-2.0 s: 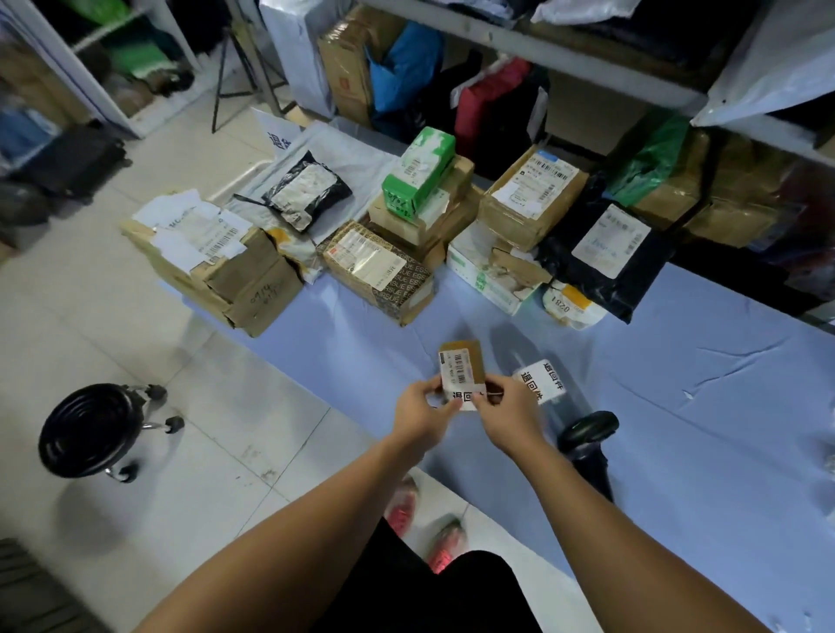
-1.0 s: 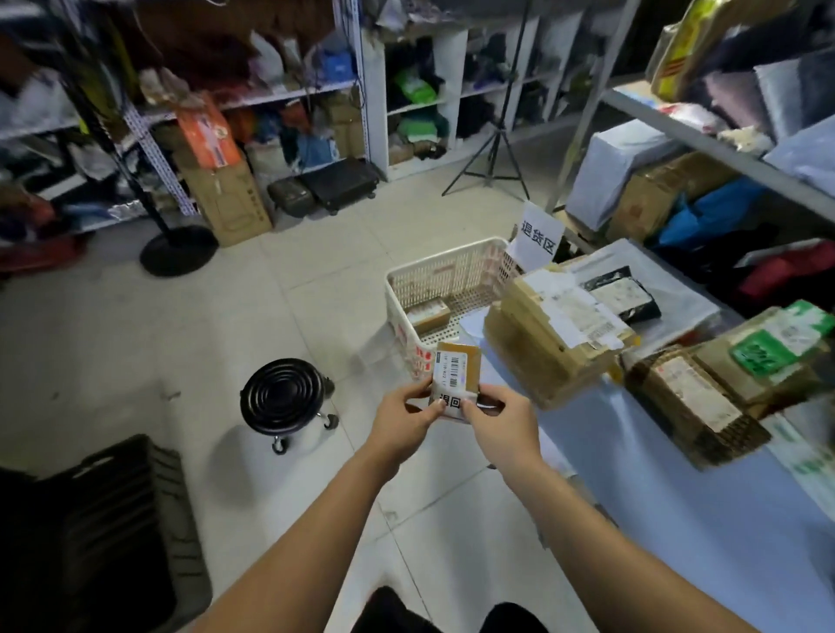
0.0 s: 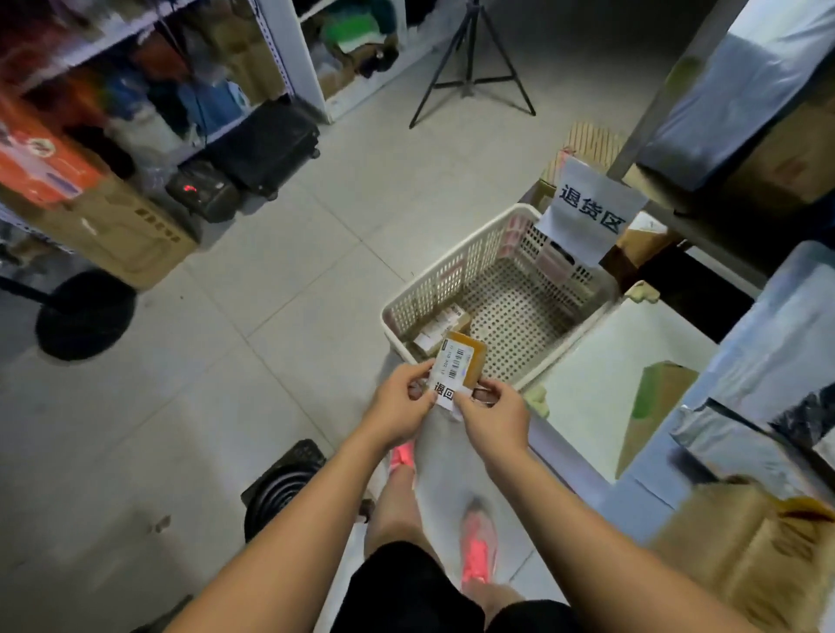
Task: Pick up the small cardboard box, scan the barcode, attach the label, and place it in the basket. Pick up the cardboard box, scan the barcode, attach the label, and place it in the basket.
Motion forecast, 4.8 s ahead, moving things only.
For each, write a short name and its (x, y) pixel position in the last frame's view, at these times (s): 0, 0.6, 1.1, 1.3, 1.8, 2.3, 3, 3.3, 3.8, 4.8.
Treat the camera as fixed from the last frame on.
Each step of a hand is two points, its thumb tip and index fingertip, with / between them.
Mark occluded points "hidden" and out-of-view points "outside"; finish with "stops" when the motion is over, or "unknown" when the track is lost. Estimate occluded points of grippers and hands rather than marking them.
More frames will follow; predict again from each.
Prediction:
small orange-brown cardboard box: (457, 369) (438, 311) (437, 327) (438, 323) hidden hidden hidden hidden hidden hidden
left hand: (434, 390)/(434, 357) (423, 319)/(435, 307) (426, 332)/(432, 324) (428, 327)/(430, 319) (481, 247)/(503, 215) (772, 298)/outside outside outside outside outside
right hand: (459, 392)/(471, 379) (433, 325)/(445, 320) (434, 337)/(444, 335) (437, 332)/(450, 330) (524, 274)/(549, 252) outside unknown

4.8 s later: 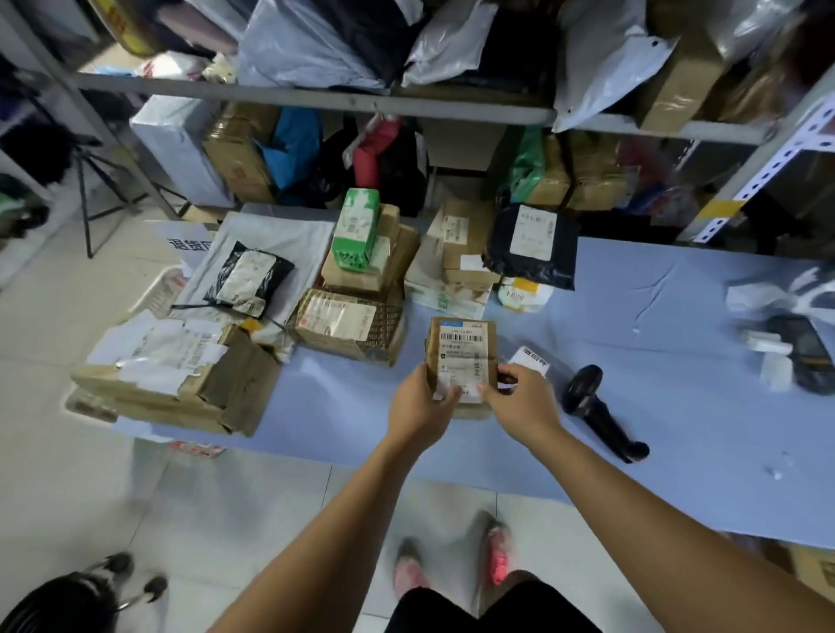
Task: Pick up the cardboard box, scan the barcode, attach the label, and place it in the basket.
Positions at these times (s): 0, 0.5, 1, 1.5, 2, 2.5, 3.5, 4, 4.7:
cardboard box with blue-and-white shipping label: (462, 364) (482, 405) (486, 402) (487, 404) (484, 405) (486, 405) (510, 404) stops
black handheld barcode scanner: (599, 412) (599, 412) (592, 402) (557, 385) (564, 396) (587, 402) (630, 400) (644, 378) (644, 378)
left hand: (457, 384)/(442, 380) (495, 430)/(467, 420) (501, 427)/(473, 420) (505, 428)/(476, 421) (504, 426)/(472, 416) (504, 426)/(472, 416) (481, 395)/(442, 383) (466, 367)/(428, 359) (524, 356)/(506, 337)
right hand: (479, 383)/(484, 371) (533, 407)/(532, 399) (600, 430)/(606, 403) (536, 380)/(547, 402) (534, 382)/(540, 407) (548, 387)/(556, 413) (576, 416)/(614, 397) (525, 380)/(526, 378) (539, 363)/(531, 357)

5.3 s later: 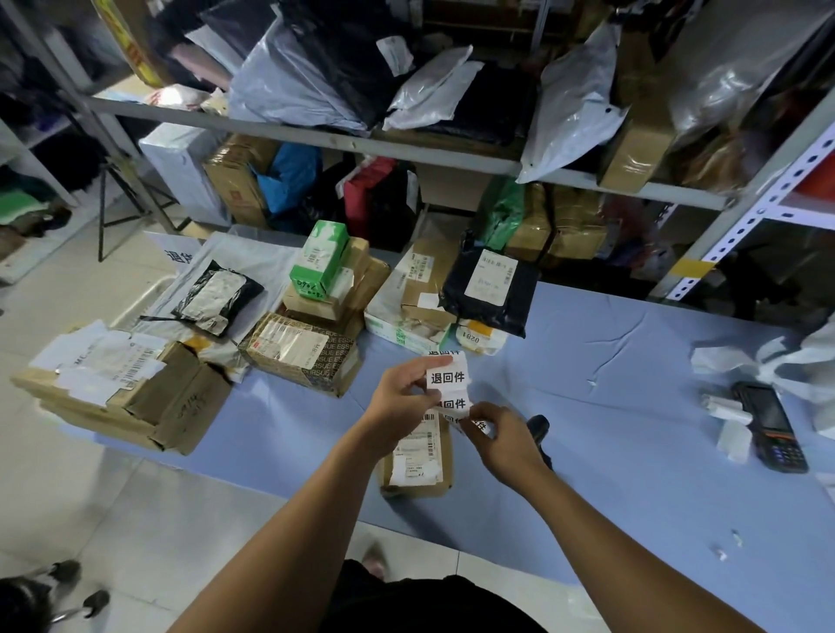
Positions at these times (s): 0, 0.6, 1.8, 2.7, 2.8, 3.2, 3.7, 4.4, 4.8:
roll of white printed labels: (450, 390) (439, 391) (452, 419) (484, 426) (464, 398) stops
single white printed sticker: hidden hidden hidden (394, 357) (398, 360) (424, 386) (420, 420) (407, 434) (404, 435)
left hand: (436, 396)/(452, 361) (439, 378)/(445, 337) (438, 392)/(443, 403) (383, 345)/(391, 355) (395, 351)/(397, 356) (440, 394)/(412, 356) (412, 414)/(400, 399) (395, 430)/(395, 422) (397, 425)/(394, 420)
right hand: (460, 415)/(458, 415) (448, 402)/(443, 401) (455, 392)/(452, 393) (501, 385)/(508, 380) (465, 363)/(469, 368) (435, 378)/(446, 359) (431, 414)/(436, 399) (416, 429)/(420, 411) (416, 430)/(415, 429)

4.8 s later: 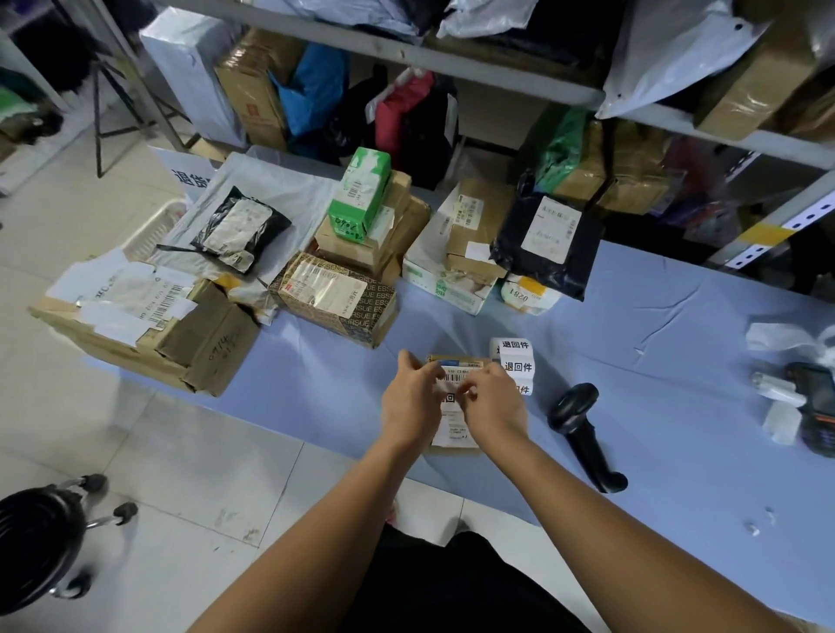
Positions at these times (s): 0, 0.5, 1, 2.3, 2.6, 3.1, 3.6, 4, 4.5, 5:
cardboard box with blue-and-white shipping label: (454, 405) (454, 405) (441, 402) outside outside (50, 295) (168, 328) (185, 343) stops
single white printed sticker: (450, 397) (451, 399) (440, 396) outside outside (31, 287) (159, 324) (178, 341) stops
left hand: (444, 386)/(441, 380) (433, 396)/(428, 391) (422, 392)/(425, 387) outside outside (9, 297)/(21, 280) (148, 331)/(155, 319) (170, 344)/(171, 339) (137, 315)/(149, 303) outside
right hand: (462, 392)/(461, 391) (471, 396)/(479, 375) (465, 401)/(465, 393) outside outside (37, 296)/(74, 292) (161, 333)/(186, 328) (183, 352)/(202, 346) (159, 321)/(174, 313) (6, 158)/(36, 140)

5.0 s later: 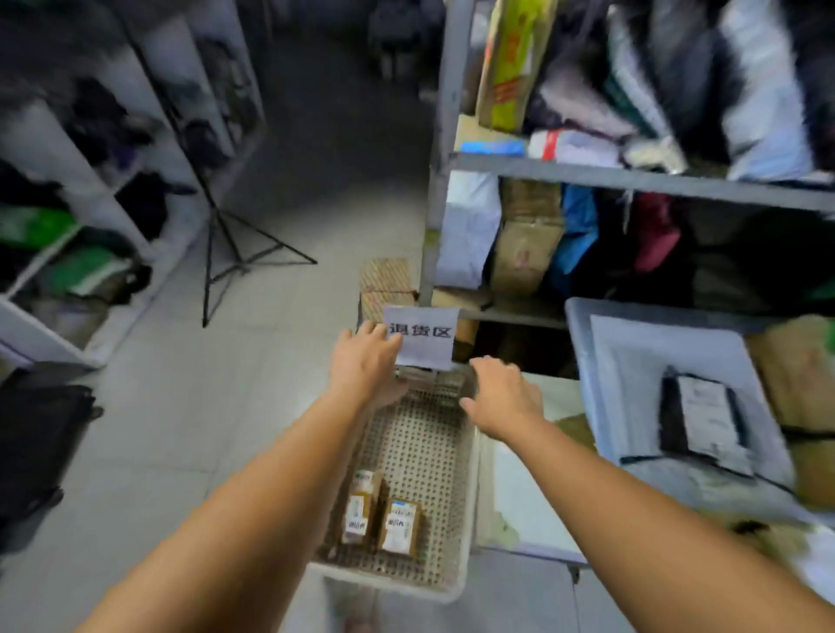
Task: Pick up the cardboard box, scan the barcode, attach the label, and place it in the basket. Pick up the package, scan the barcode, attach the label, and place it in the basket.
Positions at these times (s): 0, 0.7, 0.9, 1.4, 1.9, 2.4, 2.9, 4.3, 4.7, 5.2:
left hand: (405, 379)/(397, 342) outside outside outside outside outside outside outside outside outside
right hand: (459, 392)/(472, 358) outside outside outside outside outside outside outside outside outside

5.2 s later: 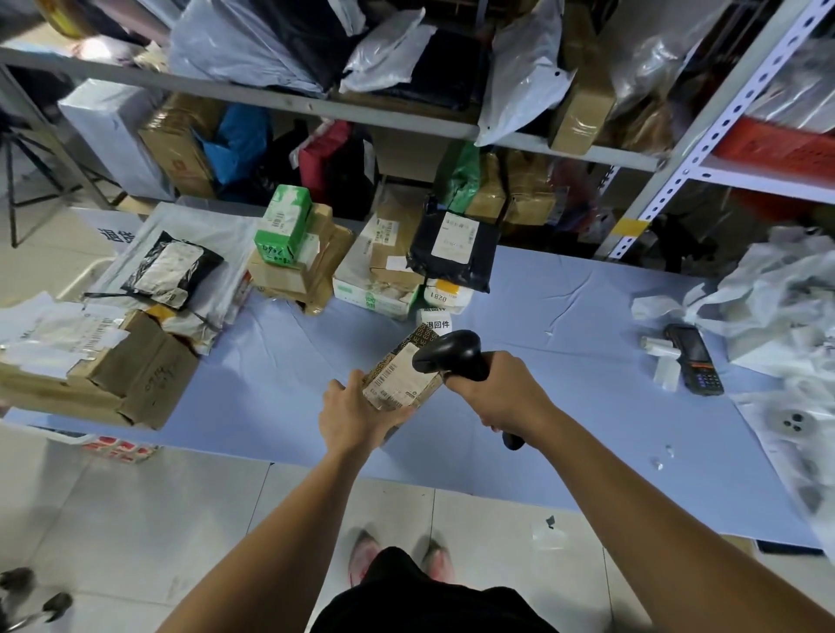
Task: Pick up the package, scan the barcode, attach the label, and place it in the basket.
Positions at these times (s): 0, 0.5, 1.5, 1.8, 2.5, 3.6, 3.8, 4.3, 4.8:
dark patterned cardboard package: (402, 376) (402, 374) (427, 399) stops
black handheld barcode scanner: (467, 369) (481, 367) (509, 375) (509, 359) stops
roll of white printed labels: (434, 321) (434, 321) (434, 321) (434, 321) (418, 340) (421, 308) (422, 307) (428, 314) (437, 325)
left hand: (415, 407)/(371, 386) (410, 405)/(369, 379) (410, 376)/(389, 357) (386, 349)/(377, 344) (414, 326)/(406, 312) (411, 300)/(408, 268) (407, 305)/(409, 264) (429, 303)/(431, 277) (427, 297)/(430, 291)
right hand: (449, 377)/(463, 388) (460, 376)/(473, 385) (496, 390)/(522, 383) (468, 322)/(475, 312) (426, 345)/(420, 337) (424, 320)/(420, 313) (419, 310)/(416, 304) (428, 298)/(424, 298) (429, 294)/(416, 297)

